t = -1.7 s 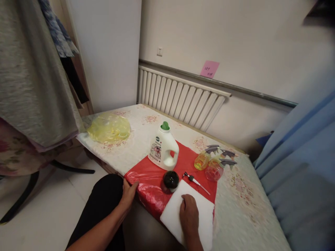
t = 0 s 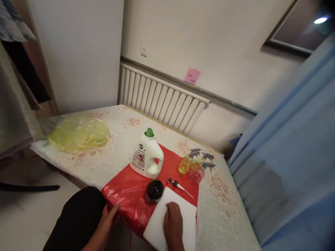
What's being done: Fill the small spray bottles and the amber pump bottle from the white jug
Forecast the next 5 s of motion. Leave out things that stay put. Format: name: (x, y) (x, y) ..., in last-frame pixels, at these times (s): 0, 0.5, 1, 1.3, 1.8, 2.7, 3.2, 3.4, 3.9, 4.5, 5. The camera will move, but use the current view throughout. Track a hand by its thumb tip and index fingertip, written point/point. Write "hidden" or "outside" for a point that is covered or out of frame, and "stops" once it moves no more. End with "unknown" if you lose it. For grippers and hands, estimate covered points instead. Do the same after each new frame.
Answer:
black pump head with white tube: (176, 184) (176, 184) (176, 184) (176, 184) (175, 183) (178, 169) (163, 179) (161, 182) stops
left hand: (119, 204)/(117, 200) (135, 227)/(135, 226) unknown
right hand: (171, 211)/(166, 206) (172, 209)/(167, 206) (174, 203)/(169, 200) (170, 202)/(165, 201) (177, 187)/(177, 182) (175, 170)/(175, 165) (162, 182)/(161, 178) (160, 186)/(159, 181) (158, 186)/(158, 183) (158, 189)/(160, 178) (157, 191)/(159, 179)

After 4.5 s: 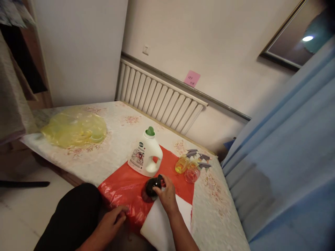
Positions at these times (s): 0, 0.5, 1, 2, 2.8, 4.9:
dark amber bottle: (152, 188) (152, 188) (150, 188) (185, 176) stops
black pump head with white tube: (159, 181) (158, 181) (157, 179) (193, 170) stops
white jug with green spout: (146, 153) (146, 153) (146, 153) (146, 153) (145, 153) (149, 163)
left hand: (125, 214)/(129, 212) (126, 181)/(129, 180) (127, 179)/(128, 180) (127, 179)/(128, 178) (126, 179)/(129, 177) (147, 192)/(149, 184)
right hand: (156, 187)/(158, 176) (155, 189)/(157, 177) (147, 194)/(153, 179) (183, 174)/(190, 169) (160, 164)/(161, 157) (179, 203)/(178, 196)

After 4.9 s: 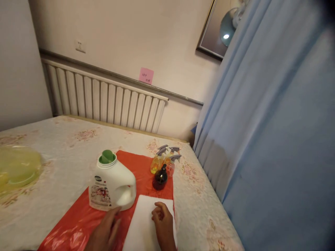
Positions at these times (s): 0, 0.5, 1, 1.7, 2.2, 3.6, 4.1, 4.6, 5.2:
dark amber bottle: (160, 179) (160, 179) (160, 179) (160, 179) (160, 179) (161, 178) (162, 175) (150, 198) (131, 240)
black pump head with white tube: (164, 169) (164, 169) (164, 169) (164, 169) (164, 169) (164, 168) (167, 165) (161, 178) (143, 207)
left hand: (116, 219)/(118, 208) (139, 215)/(141, 190) (138, 215)/(139, 192) (138, 216)/(140, 194) (138, 217)/(140, 195) unknown
right hand: (155, 212)/(154, 203) (160, 218)/(164, 192) (159, 216)/(163, 193) (159, 216)/(162, 194) (159, 217)/(162, 195) (156, 181)/(165, 174) (159, 178)/(167, 169) (147, 207)/(155, 183) outside/(132, 209)

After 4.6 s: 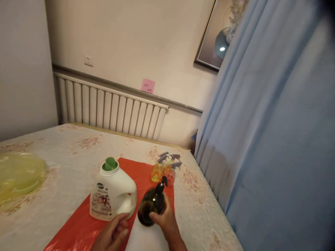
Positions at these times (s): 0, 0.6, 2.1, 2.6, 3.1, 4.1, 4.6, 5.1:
dark amber bottle: (151, 206) (132, 248) outside outside outside (152, 243) (171, 244) (173, 243)
black pump head with white tube: (162, 185) (144, 212) (130, 191) (131, 200) (129, 195) (133, 176) (153, 191) (152, 193)
left hand: (127, 225)/(129, 216) (143, 222)/(148, 212) (132, 197)/(136, 184) (133, 203)/(137, 195) (131, 198)/(135, 185) (138, 176)/(134, 165) (155, 183)/(155, 185) unknown
right hand: (149, 215)/(157, 191) outside/(134, 216) outside/(136, 223) outside/(134, 224) outside/(136, 223) outside/(156, 217) outside/(173, 222) outside/(176, 223)

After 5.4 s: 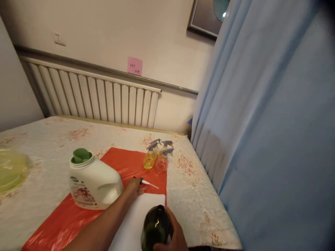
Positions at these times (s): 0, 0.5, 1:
dark amber bottle: (156, 228) (143, 224) (125, 224)
left hand: (144, 176)/(144, 178) (134, 209)/(146, 217) (114, 208)/(133, 212)
right hand: (155, 250)/(162, 207) (143, 241)/(153, 200) (129, 250)/(134, 202)

